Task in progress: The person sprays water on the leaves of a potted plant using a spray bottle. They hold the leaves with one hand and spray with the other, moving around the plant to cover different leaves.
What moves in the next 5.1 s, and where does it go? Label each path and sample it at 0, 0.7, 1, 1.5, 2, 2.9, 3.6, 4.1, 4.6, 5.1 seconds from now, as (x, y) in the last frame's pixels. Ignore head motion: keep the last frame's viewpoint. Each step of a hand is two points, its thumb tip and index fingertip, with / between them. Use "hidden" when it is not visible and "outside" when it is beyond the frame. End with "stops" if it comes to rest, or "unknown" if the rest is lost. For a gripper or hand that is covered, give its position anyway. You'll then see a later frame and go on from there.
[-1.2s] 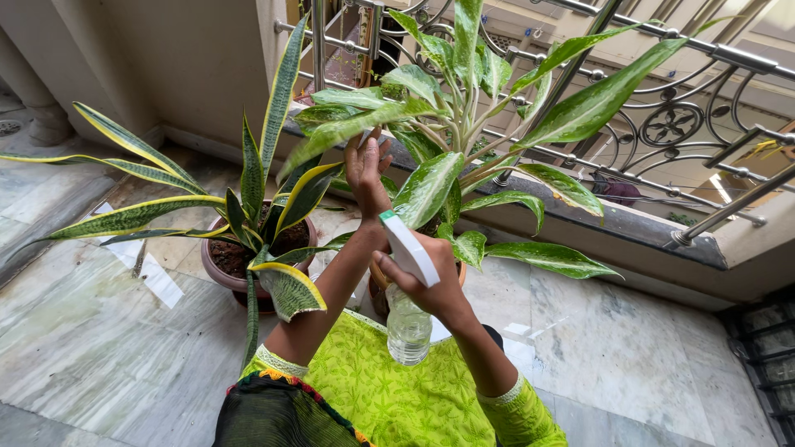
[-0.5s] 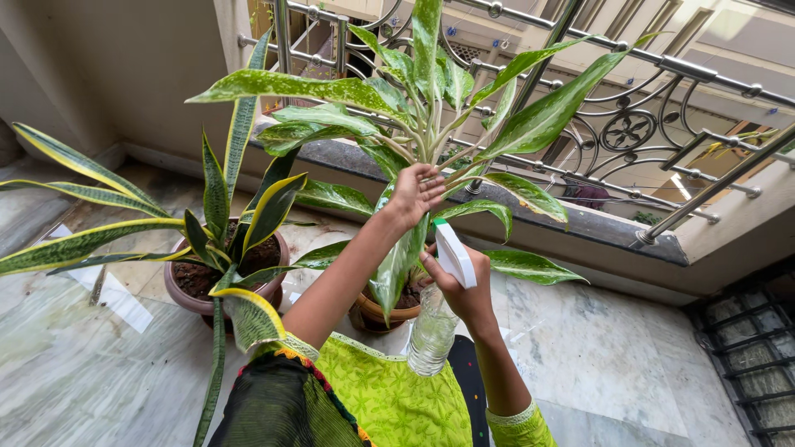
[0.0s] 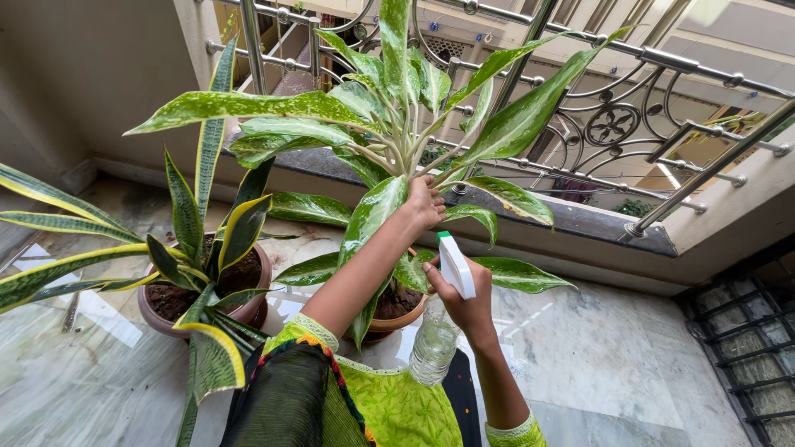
clear spray bottle with white trigger head: (440, 320) (460, 313) (457, 313) (466, 317) (486, 311) (511, 305) (505, 314) (442, 331) (419, 343) (405, 347)
left hand: (432, 176)/(437, 193) (456, 153)/(469, 159) (467, 172)/(471, 170) (467, 188)/(468, 187) (467, 190)/(463, 187) (466, 195)/(459, 191) (460, 195)/(457, 187) (415, 209)/(421, 209) (392, 217)/(387, 207) (368, 225)/(366, 213)
right hand: (427, 266)/(432, 265) (452, 262)/(454, 263) (449, 264)/(452, 264) (466, 267)/(469, 264) (491, 264)/(494, 261) (527, 259)/(529, 256) (515, 270)/(516, 267) (422, 276)/(430, 278) (395, 288)/(404, 286) (382, 292)/(389, 289)

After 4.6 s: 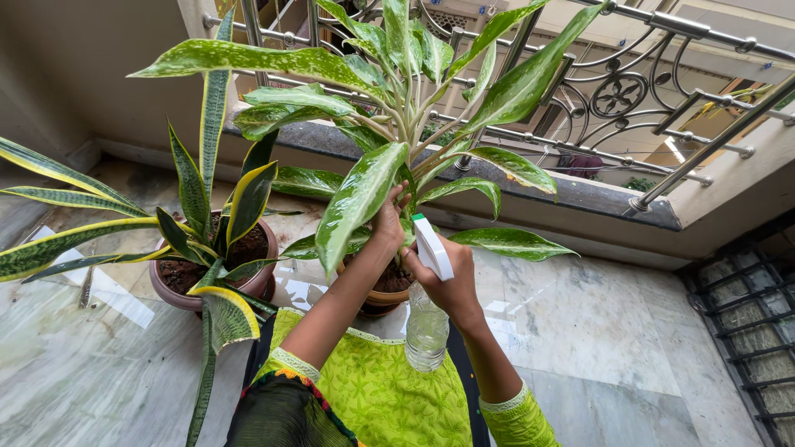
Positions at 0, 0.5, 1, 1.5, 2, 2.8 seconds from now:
clear spray bottle with white trigger head: (427, 304) (414, 307) (406, 308) (400, 312) (394, 323) (375, 345)
left hand: (400, 189)/(395, 179) (376, 196)/(374, 184) (369, 202)/(374, 189) (345, 205)/(364, 187) (319, 208)/(350, 191) (306, 207)/(346, 194)
right hand: (404, 252)/(413, 251) (391, 256)/(399, 253) (384, 259)/(392, 255) (377, 266)/(384, 261) (368, 280)/(378, 273) (337, 318)/(344, 312)

